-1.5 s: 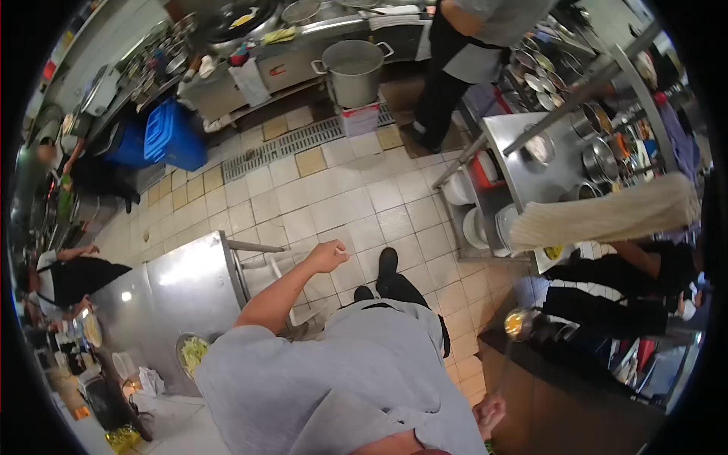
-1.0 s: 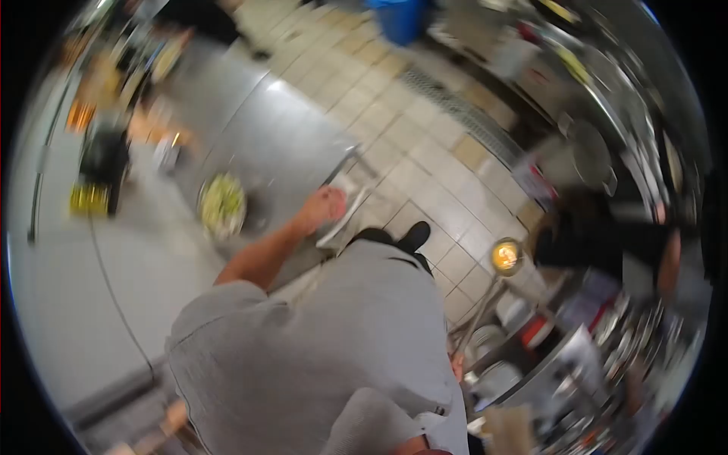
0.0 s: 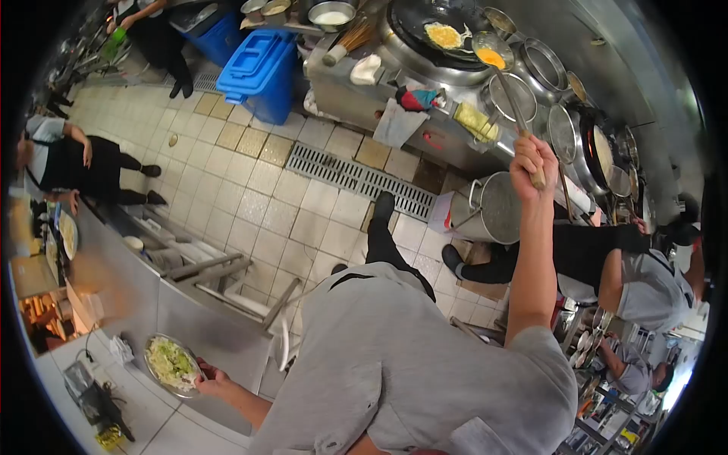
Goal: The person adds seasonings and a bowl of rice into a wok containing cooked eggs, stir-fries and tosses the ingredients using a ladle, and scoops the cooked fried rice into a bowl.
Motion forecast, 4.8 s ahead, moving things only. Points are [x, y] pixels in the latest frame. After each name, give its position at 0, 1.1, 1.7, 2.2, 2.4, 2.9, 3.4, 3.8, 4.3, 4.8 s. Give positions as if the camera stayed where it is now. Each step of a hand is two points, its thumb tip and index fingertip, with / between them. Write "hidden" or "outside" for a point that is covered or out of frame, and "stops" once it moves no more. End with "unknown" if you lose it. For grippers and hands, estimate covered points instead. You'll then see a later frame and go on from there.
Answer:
long-handled metal ladle: [511, 100] [460, 40] [461, 45] [463, 54] stops
steel mixing bowl for rice and cabbage: [173, 365] [345, 7] [321, 7] [278, 21] [259, 42] [222, 45] [218, 25] [215, 20] [197, 23] [196, 20]
bamboo wok brush: [348, 43] [348, 43] [348, 43] [348, 43] [347, 47] [375, 5] [368, 34] [345, 44] [339, 40] [339, 40]
left hand: [198, 374]/[192, 363] [321, 38]/[316, 33] [308, 34]/[297, 30] [272, 56]/[268, 52] [256, 82]/[253, 78] [213, 77]/[208, 74] [204, 56]/[201, 52] [205, 48]/[201, 46] [188, 48]/[186, 47] [186, 44]/[185, 43]
right hand: [536, 137]/[531, 135] [477, 72]/[478, 52] [473, 77]/[478, 62] [376, 32]/[377, 28] [321, 47]/[334, 38] [360, 4]/[374, 2] [356, 24]/[369, 25] [323, 54]/[344, 43] [236, 14]/[249, 9] [245, 10]/[252, 13]

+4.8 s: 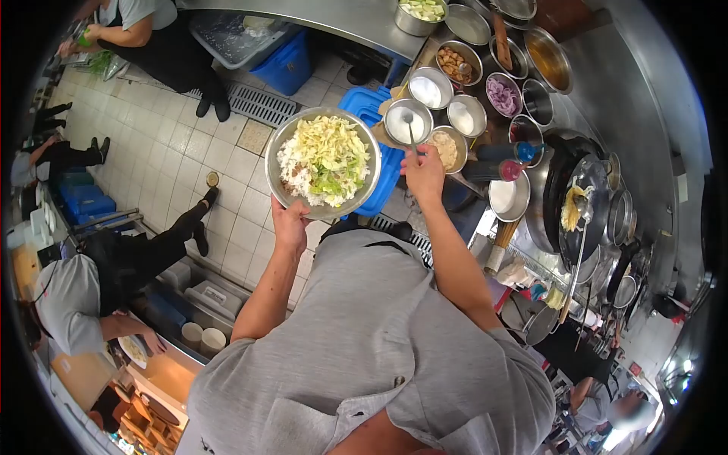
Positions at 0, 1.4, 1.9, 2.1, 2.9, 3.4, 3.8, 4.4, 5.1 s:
steel mixing bowl for rice and cabbage: [323, 163] [365, 179] [362, 189] [358, 186] [363, 174] [348, 176] [352, 174] [352, 169] [361, 166]
small metal spoon: [411, 133] [466, 177] [462, 175] [459, 176] [451, 109] [440, 99] [457, 112] [407, 169] [452, 147]
left hand: [306, 206]/[290, 180] [343, 219]/[329, 192] [341, 229]/[329, 201] [338, 225]/[325, 200] [339, 216]/[328, 187] [327, 219]/[312, 189] [329, 216]/[316, 186] [333, 210]/[318, 184] [333, 207]/[325, 175]
right hand: [413, 151]/[417, 151] [479, 194]/[478, 187] [474, 190]/[473, 185] [476, 186]/[471, 184] [463, 129]/[461, 127] [452, 109]/[448, 108] [471, 127]/[465, 124] [448, 189]/[440, 183] [503, 231]/[505, 224]

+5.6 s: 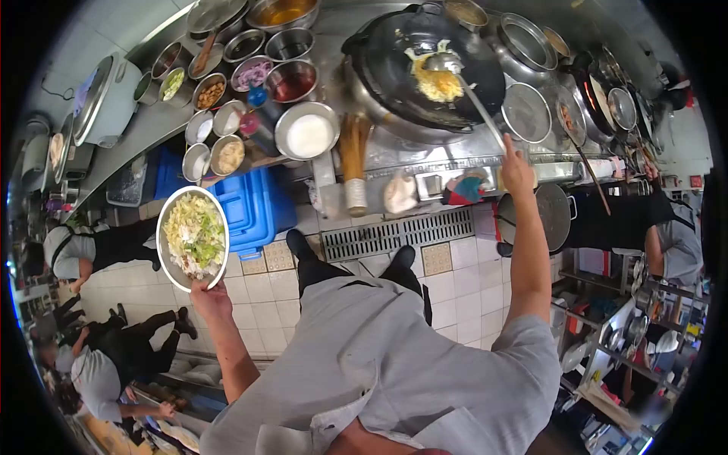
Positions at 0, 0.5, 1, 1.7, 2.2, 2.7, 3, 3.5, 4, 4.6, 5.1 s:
long-handled metal ladle: [481, 110] [474, 105] [486, 102] [490, 92] [474, 85] [503, 133] [491, 87] [483, 93] [498, 119] [498, 115] [518, 115]
steel mixing bowl for rice and cabbage: [192, 239] [321, 221] [394, 191] [469, 144] [487, 147] [484, 154] [515, 164] [561, 164] [593, 147] [577, 131] [499, 63]
left hand: [206, 282]/[199, 265] [311, 257]/[308, 246] [384, 216]/[355, 199] [388, 221]/[361, 197] [388, 223]/[356, 201] [383, 236]/[351, 217] [391, 235]/[359, 215] [401, 234]/[383, 219] [418, 227]/[406, 213] [425, 202]/[419, 195] [433, 90]/[399, 61]
right hand: [502, 162]/[510, 140] [492, 140]/[490, 123] [511, 144]/[508, 125] [514, 144]/[514, 122] [498, 133]/[499, 107] [532, 188]/[531, 160] [514, 140]/[513, 115] [509, 141]/[507, 119] [525, 153]/[515, 136] [524, 151]/[516, 136] [542, 171]/[540, 149]

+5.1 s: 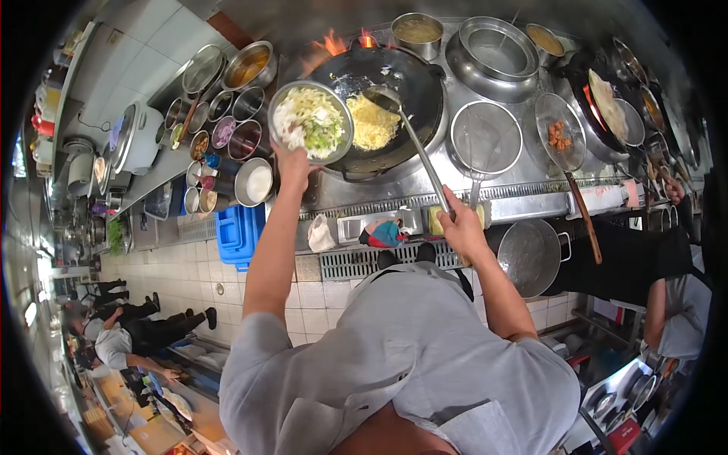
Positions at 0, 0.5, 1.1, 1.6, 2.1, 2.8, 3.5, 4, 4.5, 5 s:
long-handled metal ladle: [420, 151] [436, 143] [429, 133] [393, 154] [367, 171] [351, 169] [387, 176] [374, 123] [374, 158] [418, 140]
steel mixing bowl for rice and cabbage: [311, 123] [348, 75] [311, 104] [209, 396] [254, 447] outside hidden hidden hidden hidden
red-capped sauce squeeze bottle: [221, 187] [221, 187] [221, 187] [221, 187] [221, 187] [221, 187] [220, 181] [195, 199] [256, 177] [303, 126]
left hand: [305, 151]/[279, 130] [327, 104]/[328, 66] [301, 140]/[272, 112] [259, 357]/[256, 353] [280, 436]/[279, 433] [278, 327]/[276, 323] [229, 180]/[219, 179] [201, 190]/[197, 194] [269, 190]/[260, 180] [310, 146]/[294, 132]
right hand: [442, 215]/[448, 188] [449, 210]/[457, 183] [448, 196]/[452, 168] [412, 171]/[411, 176] [382, 201]/[383, 187] [372, 190]/[374, 179] [397, 224]/[407, 206] [386, 164]/[397, 143] [385, 202]/[393, 180] [431, 192]/[439, 169]

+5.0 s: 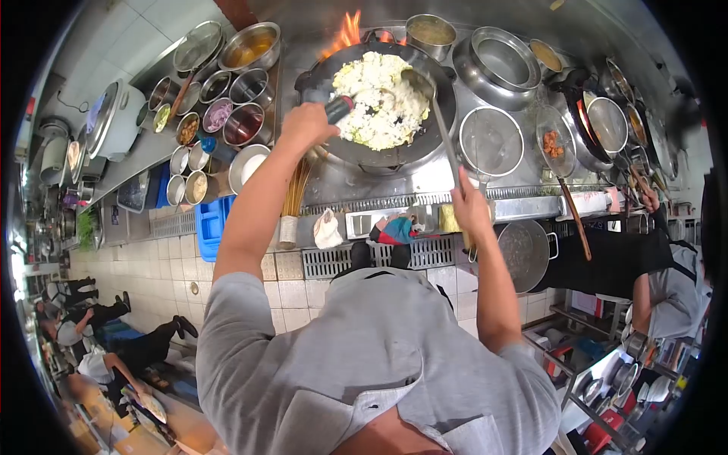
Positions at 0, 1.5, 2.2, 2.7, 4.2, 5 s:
long-handled metal ladle: [446, 139] [375, 135] [385, 164] [412, 113] [447, 181] [430, 162]
black wok: [378, 105] [378, 105] [378, 105] [378, 105] [390, 148] [391, 126]
red-capped sauce squeeze bottle: [331, 111] [196, 184] [210, 173] stops
white cloth: [328, 229] [328, 229] [328, 229] [328, 224] [395, 232] [391, 209]
left hand: [336, 134]/[316, 117] [201, 175]/[193, 176] [265, 213]/[256, 200] [332, 218]/[321, 209] [391, 212]/[395, 208] [390, 202]/[394, 199]
right hand: [456, 190]/[463, 168] [415, 186]/[403, 158] [410, 216]/[410, 190] [437, 162]/[436, 138] [483, 246]/[482, 214] [465, 225]/[460, 199]

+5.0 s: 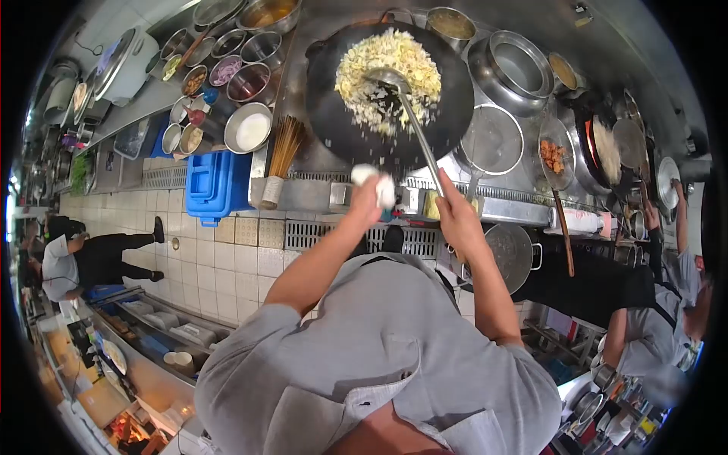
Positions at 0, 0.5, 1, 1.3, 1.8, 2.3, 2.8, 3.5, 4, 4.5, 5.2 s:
long-handled metal ladle: [422, 139] [424, 60] [385, 63] [454, 33] [394, 53] [444, 84] [459, 93] [417, 112] [411, 98] [410, 85] [395, 68]
black wok: [390, 100] [380, 80] [359, 78] [359, 78] [375, 77] [383, 81] [379, 137] [380, 98] [385, 93] [382, 93] [373, 75]
white cloth: [378, 185] [378, 152] [318, 249] [354, 190] [379, 150] [378, 153] [370, 229] [381, 165] [382, 178] [379, 184] [372, 153]
left hand: [378, 177]/[382, 175] [373, 139]/[383, 143] [315, 234]/[323, 233] [331, 169]/[357, 172] [375, 124]/[386, 138] [378, 142]/[384, 144] [369, 201]/[373, 198] [382, 157]/[388, 159] [381, 169]/[387, 169] [383, 178]/[386, 178] [371, 138]/[374, 143]
right hand: [448, 208]/[447, 181] [445, 44]/[428, 39] [387, 10]/[404, 29] outside/[481, 5] [408, 11]/[417, 29] [496, 44]/[500, 63] [516, 67]/[510, 89] [449, 84]/[452, 105] [423, 78]/[428, 97] [410, 70]/[424, 91] [396, 37]/[400, 49]

